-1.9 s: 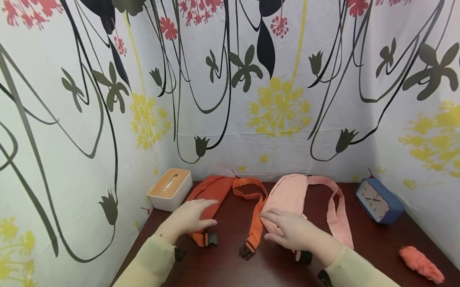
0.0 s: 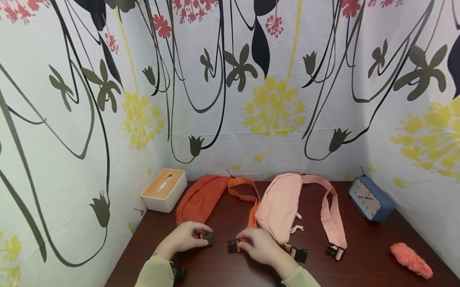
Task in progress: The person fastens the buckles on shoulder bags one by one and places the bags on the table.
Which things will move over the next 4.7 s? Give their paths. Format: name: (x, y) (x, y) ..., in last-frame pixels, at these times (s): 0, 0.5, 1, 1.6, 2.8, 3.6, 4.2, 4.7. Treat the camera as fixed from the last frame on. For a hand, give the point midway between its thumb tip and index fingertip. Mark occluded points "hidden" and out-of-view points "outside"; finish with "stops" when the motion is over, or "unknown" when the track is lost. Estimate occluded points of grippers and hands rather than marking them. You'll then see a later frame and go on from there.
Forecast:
right hand: (240, 243) (236, 235) (228, 231) (224, 230) stops

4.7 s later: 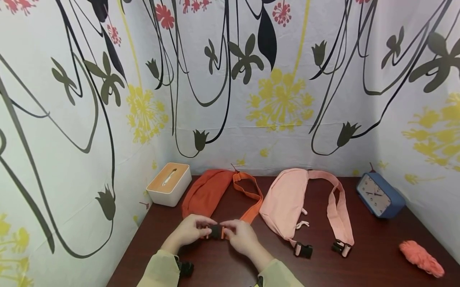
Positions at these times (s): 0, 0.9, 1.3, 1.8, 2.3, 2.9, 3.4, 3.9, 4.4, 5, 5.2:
left hand: (218, 228) (218, 228) (218, 228) (218, 228) (218, 228) (218, 228) (218, 228) (221, 223) (237, 215) (266, 220) (276, 221)
right hand: (226, 228) (224, 228) (224, 227) (223, 227) (222, 227) (223, 227) (223, 227) (226, 224) (259, 219) (317, 217) (332, 218)

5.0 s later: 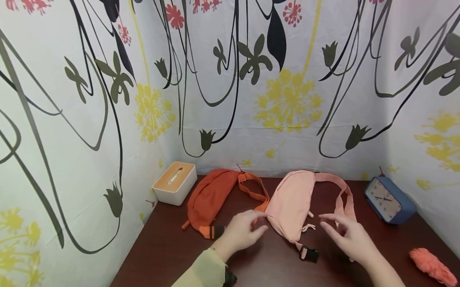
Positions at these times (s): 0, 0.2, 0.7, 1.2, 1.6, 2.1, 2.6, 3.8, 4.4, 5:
left hand: (272, 222) (282, 223) (303, 236) (314, 246) (312, 250) (310, 252) (309, 246) (308, 240) stops
right hand: (324, 221) (339, 222) (354, 238) (355, 252) (351, 249) (347, 240) (339, 239) (330, 235) (326, 238) (322, 240)

